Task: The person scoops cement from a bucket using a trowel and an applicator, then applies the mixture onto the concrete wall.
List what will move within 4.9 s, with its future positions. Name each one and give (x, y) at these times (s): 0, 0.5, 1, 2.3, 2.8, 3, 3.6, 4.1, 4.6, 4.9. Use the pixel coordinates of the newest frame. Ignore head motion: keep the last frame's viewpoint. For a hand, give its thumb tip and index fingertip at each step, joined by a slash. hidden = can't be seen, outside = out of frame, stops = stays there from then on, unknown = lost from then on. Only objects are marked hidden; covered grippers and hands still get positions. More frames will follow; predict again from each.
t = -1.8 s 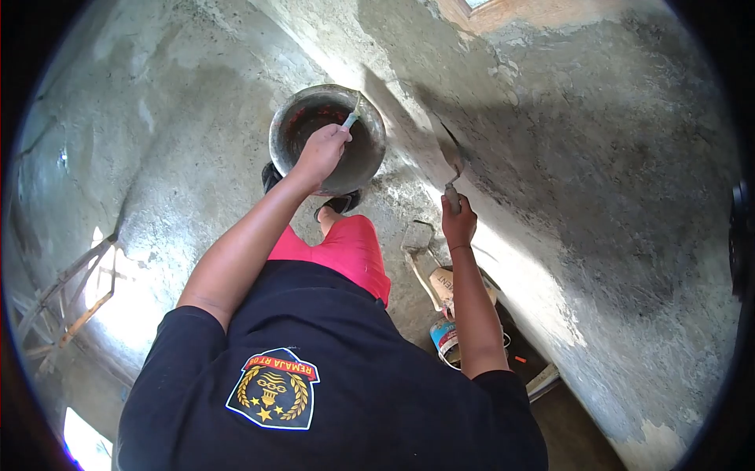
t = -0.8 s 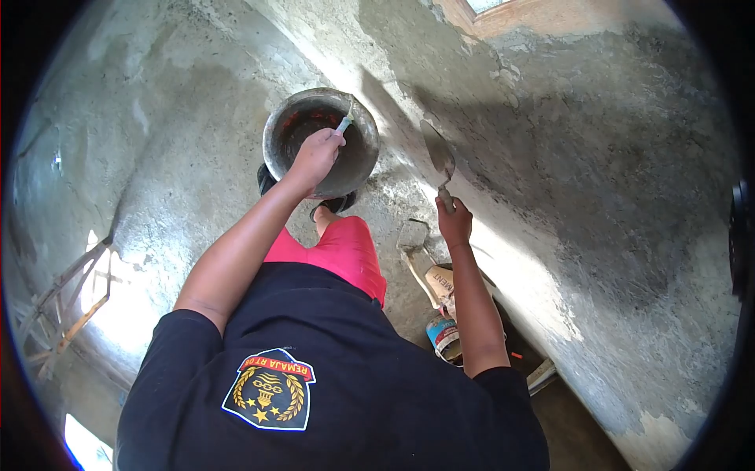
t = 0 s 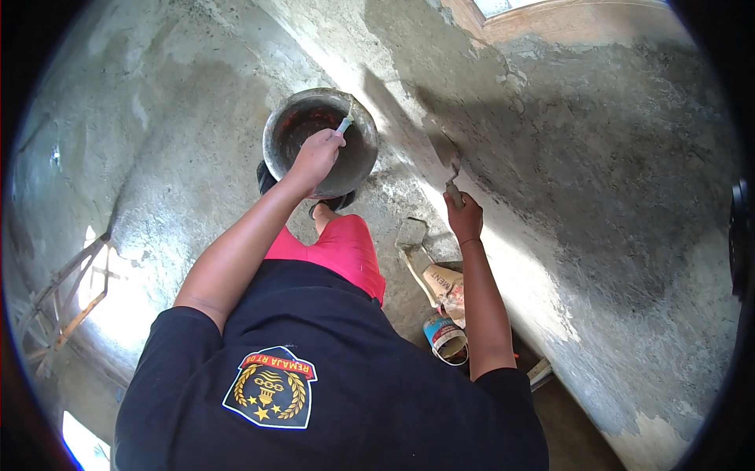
cement-coated bucket with handle: (320, 142) (317, 143) (315, 145) (308, 148) (303, 150) (302, 150) (290, 148) (294, 144) (293, 152) (286, 153)
pointed metal trowel: (449, 159) (447, 162) (457, 163) (455, 164) (458, 167) (453, 163) (457, 170) (452, 172) (459, 171) (455, 183)
left hand: (339, 139)/(343, 148) (336, 137)/(341, 147) (336, 139)/(340, 150) (330, 142)/(334, 153) (324, 144)/(328, 152) (323, 145)/(329, 153) (316, 140)/(319, 149) (318, 139)/(322, 149) (315, 145)/(319, 155) (304, 150)/(308, 161)
right hand: (445, 196)/(455, 196) (443, 200)/(454, 200) (451, 199)/(462, 199) (450, 203)/(462, 203) (453, 205)/(464, 207) (448, 202)/(460, 203) (448, 207)/(460, 208) (448, 213)/(460, 212) (450, 208)/(462, 209) (443, 221)/(455, 221)

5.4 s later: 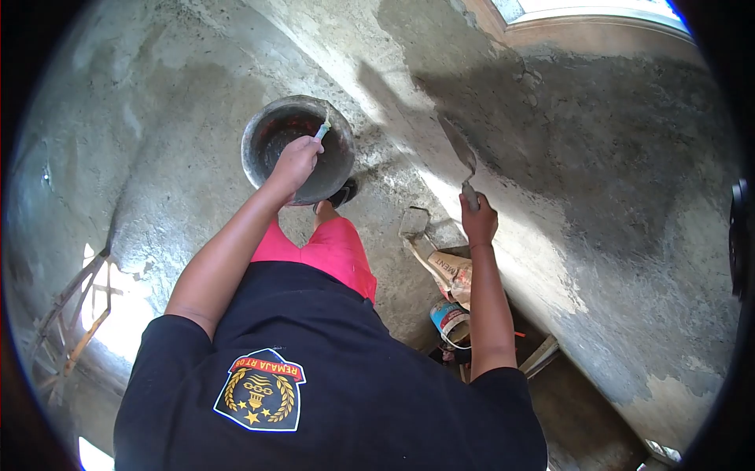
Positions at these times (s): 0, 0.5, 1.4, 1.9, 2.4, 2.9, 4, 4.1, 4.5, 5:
cement-coated bucket with handle: (298, 150) (298, 147) (296, 147) (293, 150) (299, 148) (289, 151) (278, 154) (281, 155) (312, 171) (396, 242)
pointed metal trowel: (465, 158) (468, 152) (459, 148) (471, 153) (479, 160) (478, 153) (448, 198) (430, 201) (356, 198) (388, 197)
left hand: (318, 142)/(322, 153) (317, 139)/(321, 150) (311, 139)/(316, 151) (310, 142)/(314, 154) (313, 140)/(317, 153) (302, 139)/(307, 152) (284, 135)/(286, 146) (288, 131)/(291, 145) (320, 142)/(324, 151) (418, 198)/(412, 206)
right hand: (462, 195)/(472, 195) (463, 187)/(473, 188) (457, 179)/(467, 182) (467, 190)/(477, 193) (477, 193)/(490, 194) (480, 186)/(492, 189) (444, 227)/(442, 236) (422, 241)/(419, 244) (382, 246)/(390, 233) (409, 205)/(409, 204)

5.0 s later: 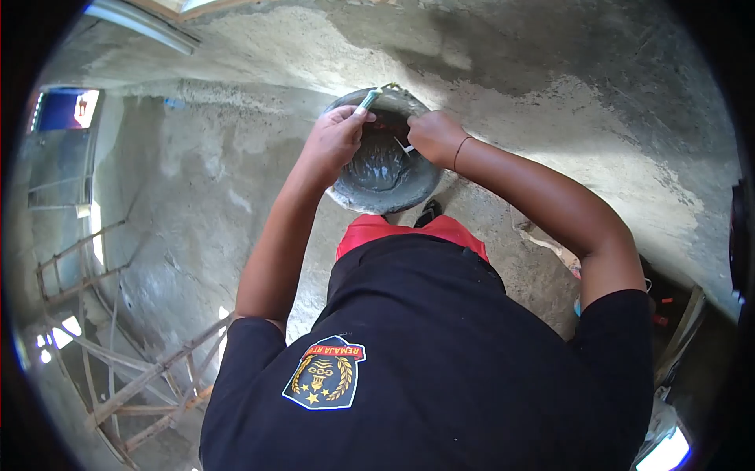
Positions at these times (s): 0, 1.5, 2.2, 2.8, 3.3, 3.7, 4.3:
cement-coated bucket with handle: (380, 151) (268, 131) (299, 118) (285, 87) (297, 97) (290, 105) (295, 111)
pointed metal trowel: (402, 145) (322, 150) (335, 156) (322, 104) (385, 135) (393, 142) (400, 148)
left hand: (366, 109)/(375, 120) (288, 96)/(302, 110) (294, 82)/(311, 88) (244, 68)/(267, 67) (262, 73)/(284, 73) (269, 79)/(286, 80) (282, 88)/(297, 89)
right hand: (422, 143)/(425, 144) (365, 142)/(361, 143) (378, 140)/(373, 143) (364, 134)/(369, 113) (424, 174)/(429, 153) (433, 176)/(436, 156) (439, 182)/(441, 162)

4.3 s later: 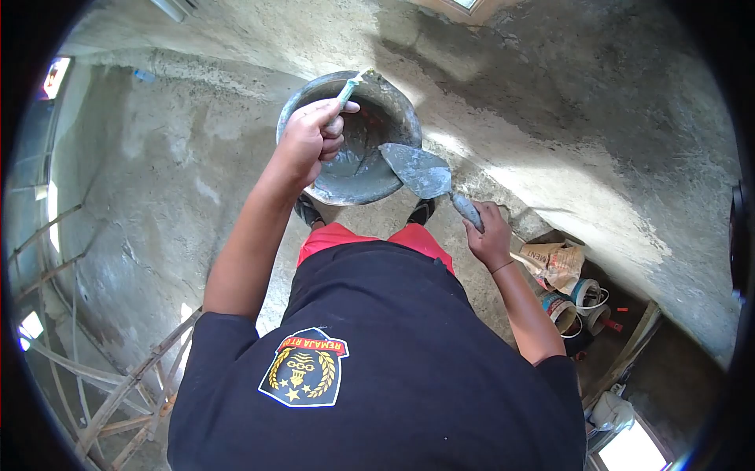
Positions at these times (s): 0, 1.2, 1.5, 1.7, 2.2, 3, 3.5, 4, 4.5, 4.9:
cement-coated bucket with handle: (349, 138) (403, 144) (393, 145) (386, 142) (375, 140) (366, 150) (363, 152) (361, 154) stops
pointed metal trowel: (432, 181) (491, 146) (486, 125) (488, 124) (488, 128) (489, 124) (492, 127) (494, 125) (495, 138) (489, 135)
left hand: (336, 103)/(355, 109) (406, 126)/(416, 128) (398, 125)/(409, 127) (393, 125)/(403, 127) (382, 124)/(393, 125) (373, 133)/(384, 136) (371, 136)/(383, 140) unknown
right hand: (468, 223)/(473, 205) (497, 172)/(504, 162) (498, 162)/(504, 153) (497, 158)/(504, 150) (496, 161)/(504, 156) (499, 156)/(507, 149) (505, 157)/(512, 152) (503, 154)/(512, 149) (505, 170)/(514, 165) (499, 165)/(508, 160)

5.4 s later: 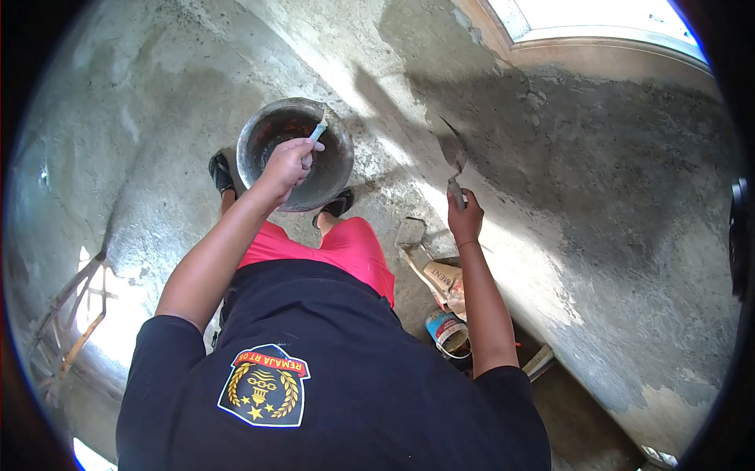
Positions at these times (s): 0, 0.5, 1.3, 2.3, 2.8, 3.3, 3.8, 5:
cement-coated bucket with handle: (296, 153) (293, 155) (291, 160) (288, 163) (281, 161) (266, 158) (246, 156) (233, 146)
pointed metal trowel: (455, 160) (451, 162) (456, 161) (456, 162) (453, 153) (457, 165) (442, 163) (275, 159)
right hand: (448, 195)/(457, 194) (449, 199)/(460, 196) (453, 195)/(464, 193) (455, 193)/(466, 193) (454, 193)/(465, 191) (455, 195)/(466, 195) (450, 204)/(457, 200) (327, 137)/(321, 134)

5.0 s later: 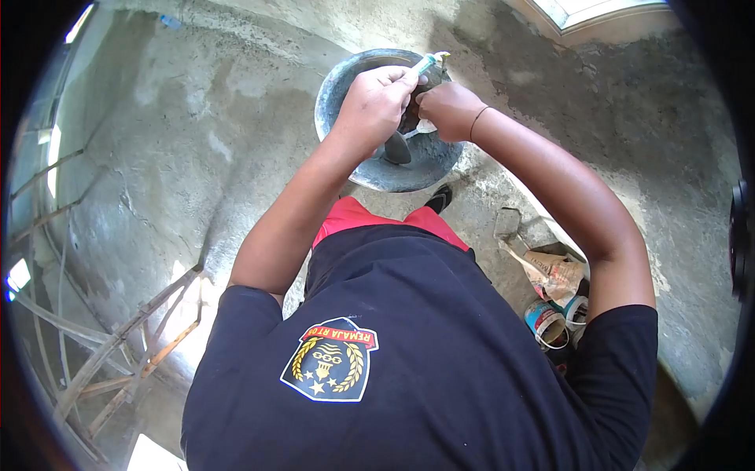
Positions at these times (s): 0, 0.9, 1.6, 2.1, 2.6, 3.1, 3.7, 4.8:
cement-coated bucket with handle: (390, 120) (364, 117) (408, 114) (436, 117) (454, 123) (460, 120) (446, 118) (437, 122)
pointed metal trowel: (401, 144) (410, 122) (467, 156) (483, 165) (509, 159) (521, 140) (518, 128) (520, 129)
left hand: (415, 76)/(427, 84) (326, 68)/(352, 67) (390, 66)/(409, 72) (434, 80)/(449, 88) (455, 98)/(466, 101) (463, 98)/(471, 99) (448, 98)/(456, 98) (433, 107)/(440, 108)
right hand: (442, 122)/(437, 121) (457, 173)/(461, 146) (488, 204)/(498, 186) (501, 211)/(509, 195) (513, 194)/(521, 184) (521, 171)/(525, 167) (518, 161)/(523, 158) (520, 159)/(523, 157)

